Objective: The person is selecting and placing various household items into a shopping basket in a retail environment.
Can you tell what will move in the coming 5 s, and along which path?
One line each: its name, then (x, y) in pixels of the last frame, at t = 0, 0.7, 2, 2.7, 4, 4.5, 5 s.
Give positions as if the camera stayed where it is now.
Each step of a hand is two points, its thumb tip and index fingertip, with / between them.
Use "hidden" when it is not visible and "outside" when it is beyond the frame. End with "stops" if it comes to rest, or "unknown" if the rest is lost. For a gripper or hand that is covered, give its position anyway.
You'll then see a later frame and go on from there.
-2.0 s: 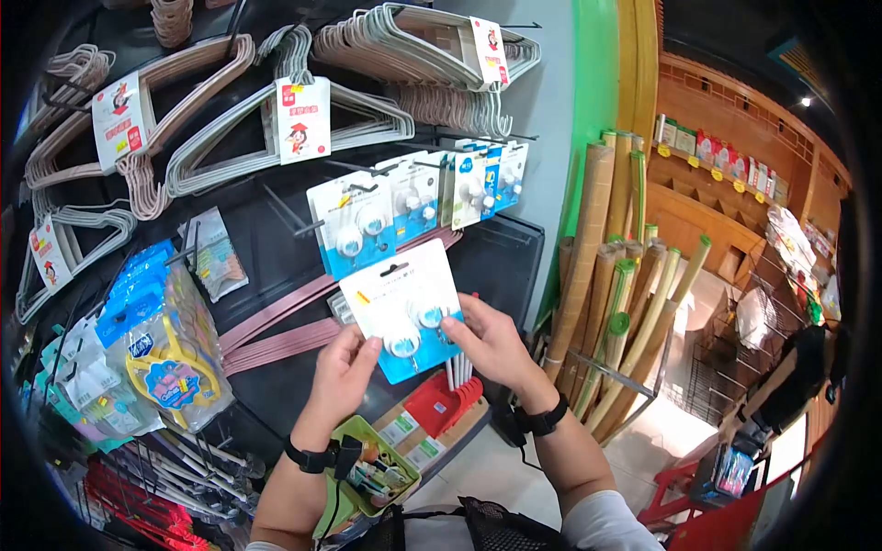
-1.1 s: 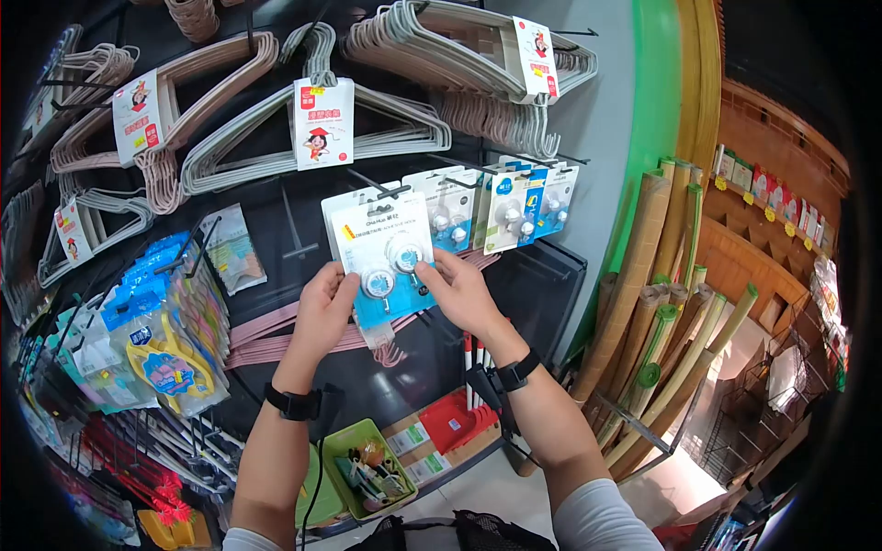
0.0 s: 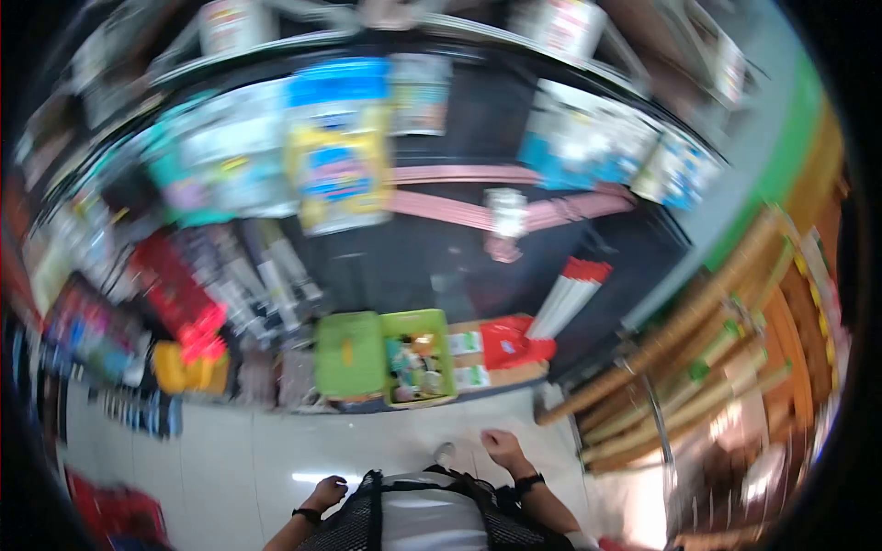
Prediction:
left hand: (347, 486)/(347, 480) outside/(285, 549) (124, 525)/(127, 524) unknown
right hand: (483, 435)/(485, 435) (344, 476)/(352, 478) (116, 450)/(120, 452) (64, 438)/(67, 437) unknown

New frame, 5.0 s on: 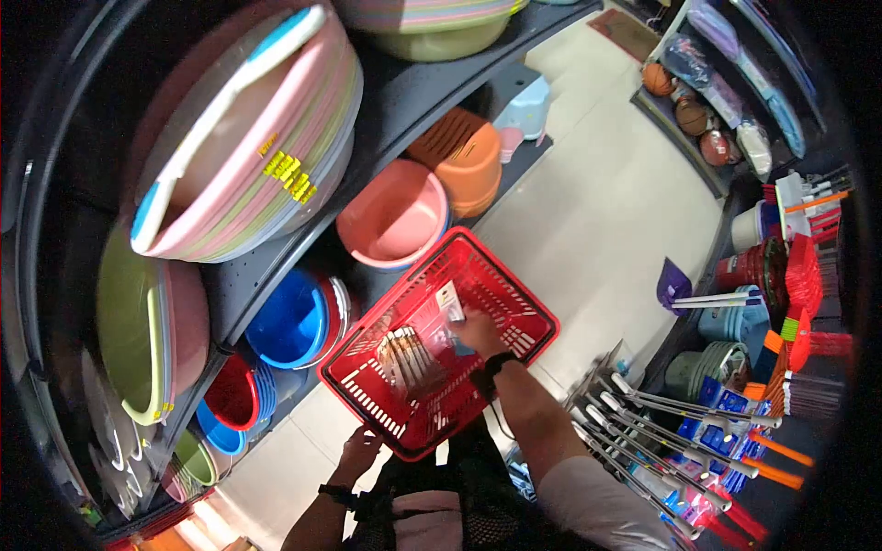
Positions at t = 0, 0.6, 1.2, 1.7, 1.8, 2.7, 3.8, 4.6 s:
blue and white hook pack: (453, 314) (424, 421) (422, 539) outside outside outside outside outside
left hand: (381, 438)/(372, 429) (396, 486)/(404, 482) outside outside outside outside outside unknown
right hand: (447, 325)/(457, 315) (437, 521)/(447, 499) outside outside outside outside outside unknown

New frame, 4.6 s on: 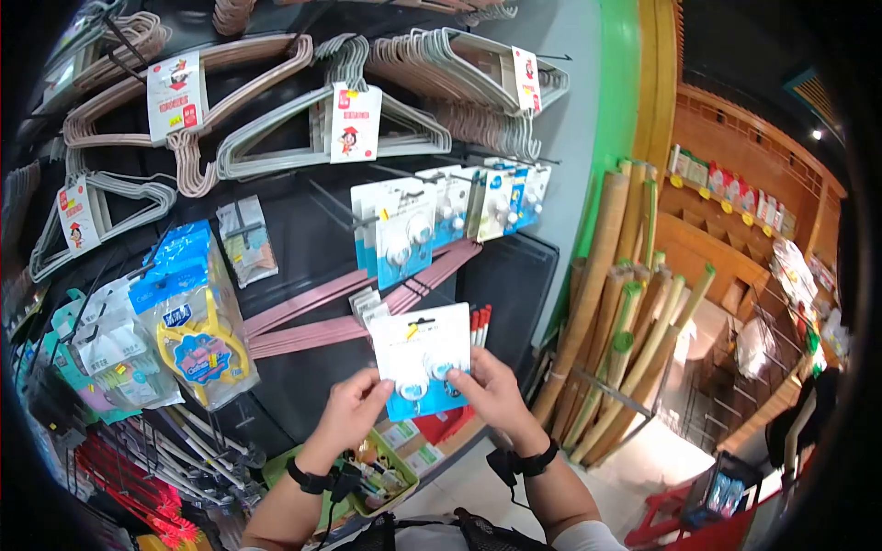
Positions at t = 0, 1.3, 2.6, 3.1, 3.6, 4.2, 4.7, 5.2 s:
blue and white hook pack: (423, 361) (405, 241) (439, 206) hidden hidden hidden hidden hidden
left hand: (388, 387)/(390, 382) (403, 258)/(400, 250) outside outside unknown
right hand: (452, 374)/(450, 354) (452, 237)/(445, 222) (492, 527)/(488, 520) outside outside unknown

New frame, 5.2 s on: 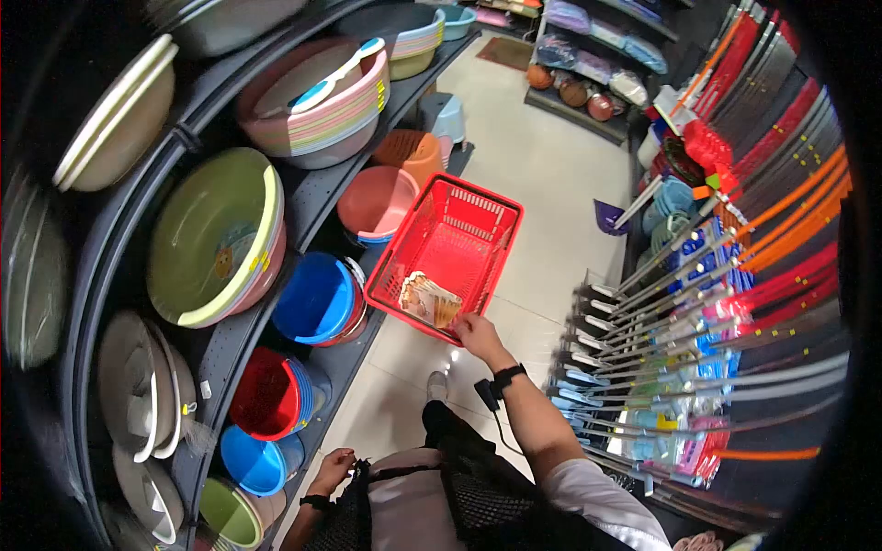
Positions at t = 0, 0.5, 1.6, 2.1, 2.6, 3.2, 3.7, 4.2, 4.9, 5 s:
red shopping basket: (445, 258) (444, 258) (425, 260) (417, 247) (408, 237) (419, 270) (450, 400) (448, 512) outside outside
red plastic stool: hidden hidden hidden hidden (457, 282) (455, 348) (483, 487) outside outside outside
stack of cartoon hook packs: (430, 300) (430, 300) (420, 286) (420, 281) (414, 277) (419, 327) (439, 464) outside outside outside
left hand: (353, 456)/(353, 451) (360, 415)/(359, 412) (415, 284)/(417, 283) (411, 283)/(416, 283) (398, 291)/(397, 285) (390, 360)/(394, 351) (401, 500)/(404, 488) outside outside outside
right hand: (456, 323)/(457, 320) (482, 265)/(492, 264) (456, 288)/(455, 288) (441, 303)/(445, 290) (430, 298)/(440, 287) (468, 372)/(487, 383) (494, 522)/(506, 526) outside outside outside

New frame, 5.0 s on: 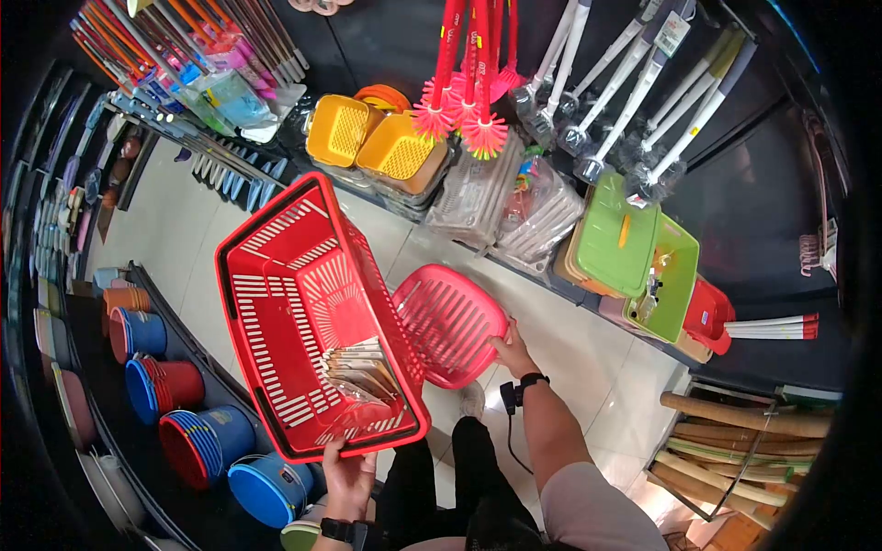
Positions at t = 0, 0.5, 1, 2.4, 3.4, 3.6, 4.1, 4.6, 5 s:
red shopping basket: (321, 317) (378, 364) (447, 362) (544, 372) stops
red plastic stool: (445, 325) (498, 332) stops
cartoon pig hook pack: hidden hidden hidden (584, 410) (765, 483) (786, 461) hidden hidden hidden
stack of cartoon hook packs: (361, 371) (420, 374) (471, 362) (496, 348) stops
left hand: (339, 438)/(344, 423) (408, 460)/(413, 459) (495, 439)/(498, 434) (575, 401)/(600, 392) (761, 480)/(762, 457) (784, 455)/(781, 445) unknown
right hand: (489, 338)/(509, 317) (520, 403)/(517, 388) (558, 399)/(556, 376) (633, 426)/(629, 416) unknown

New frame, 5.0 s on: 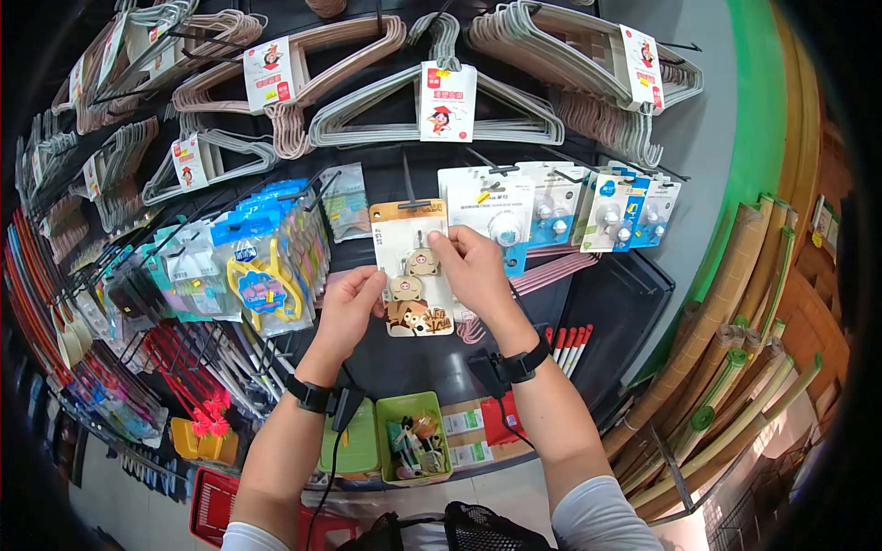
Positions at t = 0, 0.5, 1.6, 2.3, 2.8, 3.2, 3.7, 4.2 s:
cartoon pig hook pack: (412, 269) (415, 304) (437, 296) (432, 268) (414, 239) (418, 220) (424, 206) (424, 206)
left hand: (383, 277)/(393, 273) (384, 297)/(393, 299) (391, 296)/(406, 296) (399, 247)/(409, 253) (393, 215)/(397, 222) (391, 216)/(381, 204) (353, 477)/(357, 469) (310, 549)/(299, 538)
right hand: (437, 238)/(442, 253) (450, 255)/(448, 250) (492, 335)/(487, 332) (468, 318)/(461, 322) (452, 338)/(448, 330) (459, 409)/(454, 405) (459, 465)/(460, 466) (406, 501)/(411, 502)

